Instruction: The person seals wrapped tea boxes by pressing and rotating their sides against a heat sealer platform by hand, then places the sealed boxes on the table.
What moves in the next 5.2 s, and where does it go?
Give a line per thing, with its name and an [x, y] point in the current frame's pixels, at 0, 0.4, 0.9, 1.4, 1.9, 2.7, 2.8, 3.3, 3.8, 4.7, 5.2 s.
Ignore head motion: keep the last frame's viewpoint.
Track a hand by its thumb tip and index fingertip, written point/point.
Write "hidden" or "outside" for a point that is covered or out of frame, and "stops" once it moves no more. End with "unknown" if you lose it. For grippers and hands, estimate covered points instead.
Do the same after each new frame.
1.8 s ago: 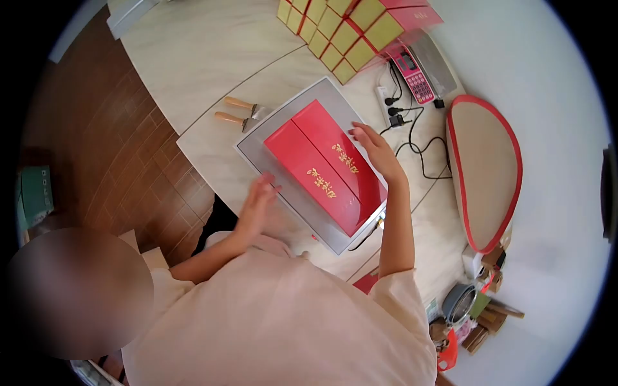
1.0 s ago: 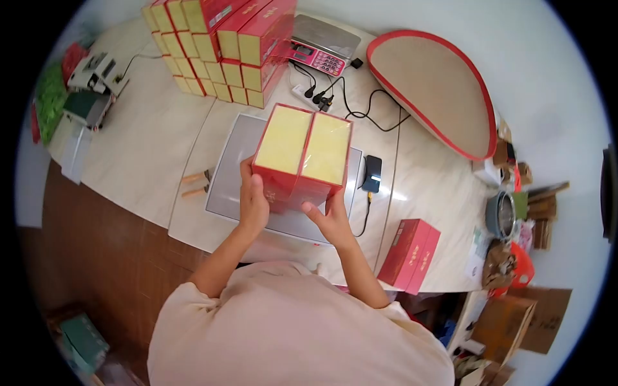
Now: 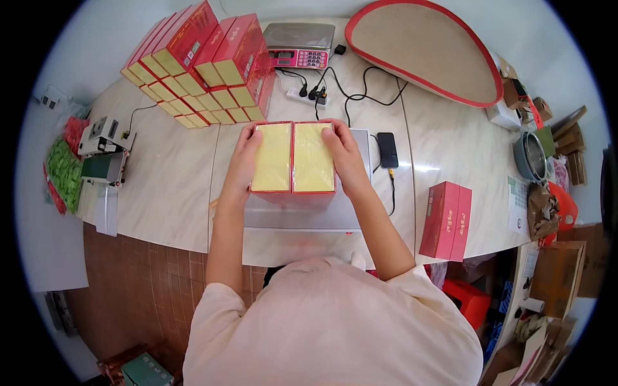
long red wrapped tea box with gold ends: [272, 162] [272, 164] [273, 163] [299, 192] [285, 197] [301, 200] [318, 200] [318, 195] [249, 202] [289, 193] [283, 193]
long red wrapped tea box with gold ends: [313, 162] [314, 161] [318, 161] [338, 164] [293, 167] [304, 169] [321, 168] [319, 164] [245, 173] [296, 163] [291, 164]
left hand: [258, 131]/[267, 124] [256, 132]/[266, 127] [249, 172]/[260, 167] [263, 193]/[249, 178] [309, 214]/[260, 207] [244, 165]/[253, 172] [260, 166]/[270, 173] [259, 168]/[273, 177] [192, 186]/[208, 190] [236, 157]/[252, 164] [265, 211]/[252, 205]
right hand: [325, 130]/[320, 125] [327, 126]/[320, 122] [344, 158]/[337, 158] [322, 153]/[316, 154] [291, 151]/[287, 154] [367, 166]/[351, 157] [385, 163]/[369, 156] [381, 142]/[369, 139] [289, 153]/[287, 149] [346, 164]/[348, 160] [275, 140]/[279, 136]

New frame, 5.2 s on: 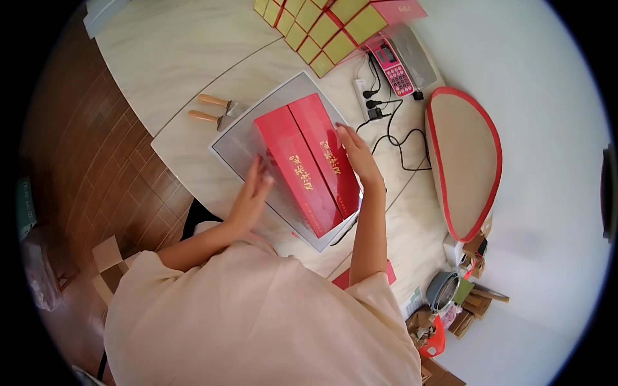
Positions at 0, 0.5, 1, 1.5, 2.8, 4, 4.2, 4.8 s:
long red wrapped tea box with gold ends: [297, 174] [337, 153] [344, 153] [347, 155] [336, 144] [323, 225] [303, 244] [298, 234]
long red wrapped tea box with gold ends: [328, 157] [379, 165] [380, 178] [383, 179] [379, 172] [359, 242] [336, 272] [317, 288]
left hand: [268, 175]/[256, 151] [340, 190]/[319, 129] [302, 172]/[305, 130] [260, 164]/[279, 141] [277, 153]/[291, 144] [332, 179]/[329, 198] [303, 215]/[308, 235] [296, 202]/[298, 223]
right hand: [344, 129]/[343, 124] [366, 180]/[392, 157] [344, 211]/[388, 182] [399, 232]/[403, 196] [394, 208]/[381, 185] [366, 236]/[356, 219] [347, 262]/[338, 245] [313, 280]/[307, 261]

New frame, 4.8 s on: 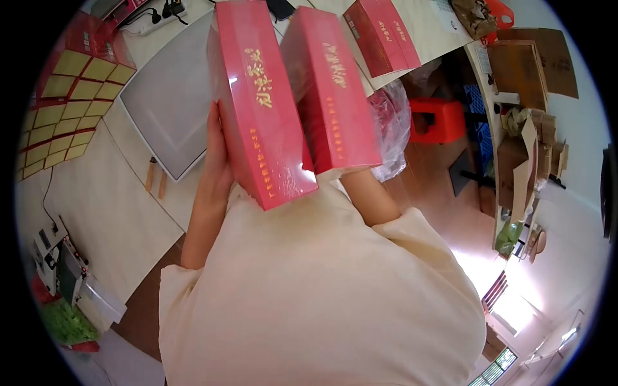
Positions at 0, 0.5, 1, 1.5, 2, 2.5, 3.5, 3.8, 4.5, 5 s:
long red wrapped tea box with gold ends: [259, 101] [232, 48] [299, 115] [289, 98] [194, 0] [89, 155] [188, 225] [215, 211] [238, 159] [237, 159]
long red wrapped tea box with gold ends: [333, 92] [408, 128] [470, 184] [467, 173] [463, 164] [340, 87] [196, 100] [182, 93] [160, 64] [244, 101]
left hand: [213, 105]/[245, 100] [180, 60]/[188, 30] [297, 145]/[331, 123] [288, 127]/[315, 96] [144, 26]/[129, 6] [81, 199]/[86, 156] [196, 253]/[168, 258] [232, 218]/[201, 200] [249, 166]/[235, 140] [249, 182]/[227, 176]
right hand: [325, 93]/[297, 95] [401, 108]/[379, 103] [471, 162]/[466, 143] [463, 152]/[456, 135] [463, 142]/[454, 123] [381, 66]/[358, 61] [229, 118]/[184, 84] [221, 105]/[170, 85] [174, 73]/[143, 60] [278, 114]/[234, 95]

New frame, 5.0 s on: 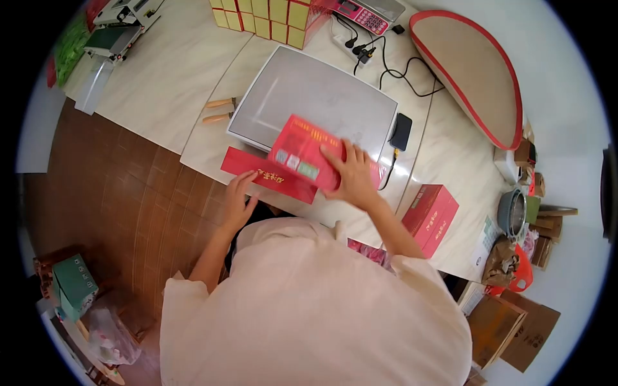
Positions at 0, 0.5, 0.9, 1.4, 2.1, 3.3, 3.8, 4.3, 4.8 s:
long red wrapped tea box with gold ends: [323, 157] [375, 189] [355, 166] [297, 116] [312, 115] [308, 94] [321, 95] [382, 202] [401, 219]
left hand: [260, 195]/[257, 174] [331, 171]/[334, 150] [332, 152]/[329, 140] [263, 118]/[263, 112] [297, 134]/[275, 123] [238, 148]/[242, 143] [233, 177]/[237, 172] [303, 151]/[308, 146] [406, 211]/[394, 176]
right hand: [326, 189]/[324, 148] [409, 199]/[384, 184] [393, 172]/[371, 161] [381, 148]/[363, 143] [318, 156]/[335, 104] [307, 121]/[304, 78] [314, 113]/[320, 76] [399, 208]/[385, 186] [405, 231]/[390, 212]

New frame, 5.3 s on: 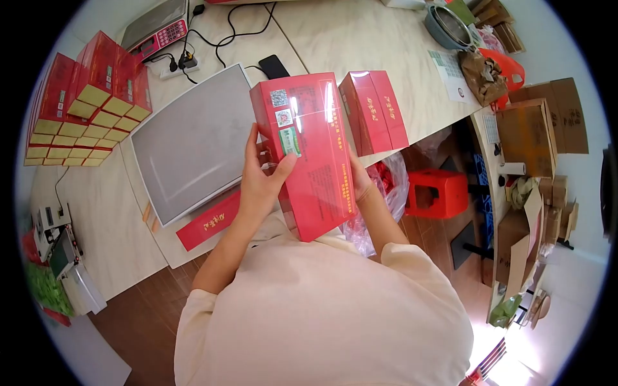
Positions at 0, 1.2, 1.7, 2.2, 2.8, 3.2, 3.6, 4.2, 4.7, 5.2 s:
long red wrapped tea box with gold ends: [306, 154] [256, 177] [254, 178] [212, 160] [248, 160] [294, 146] [310, 141] [346, 113] stops
left hand: [296, 156]/[253, 127] [239, 182]/[226, 158] [230, 185]/[222, 169] [162, 183]/[157, 171] [220, 165]/[207, 147] [268, 137]/[248, 119] [275, 134]/[269, 122] [207, 195]/[210, 184] [233, 228]/[220, 206] [227, 226]/[214, 204]
right hand: [341, 143]/[316, 142] [288, 212]/[280, 160] [277, 208]/[258, 167] [226, 156]/[227, 139] [291, 143]/[270, 156] [333, 130]/[314, 134] [340, 125]/[322, 128] [342, 118]/[364, 98] [328, 129]/[328, 115] [284, 185]/[276, 177]

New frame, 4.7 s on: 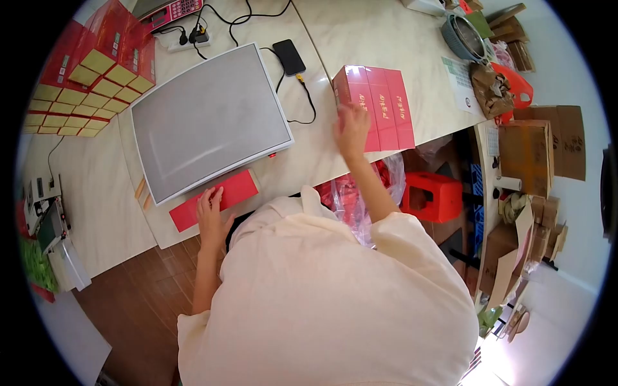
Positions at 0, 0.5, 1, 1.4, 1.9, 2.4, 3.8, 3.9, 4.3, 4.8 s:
long red wrapped tea box with gold ends: [213, 200] [214, 201] [230, 206] [227, 205] [229, 211] stops
long red wrapped tea box with gold ends: [356, 108] [356, 108] [361, 105] [351, 105] [285, 113] [163, 178] [147, 213] [160, 206] [214, 158] [254, 159]
left hand: [231, 213]/[220, 188] [224, 210]/[213, 185] [233, 222]/[215, 201] [235, 215]/[225, 190] [234, 165]/[214, 141] [175, 187]/[143, 156] [136, 182]/[160, 167] [145, 177]/[168, 167] [165, 164]/[193, 144] [203, 141]/[235, 131]
right hand: [340, 121]/[342, 107] [289, 172]/[283, 163] [344, 122]/[367, 111] [340, 131]/[355, 108] [310, 158]/[327, 116] [265, 173]/[254, 162] [266, 182]/[256, 180] [265, 184]/[254, 182] [285, 188]/[270, 160] [302, 159]/[274, 125]

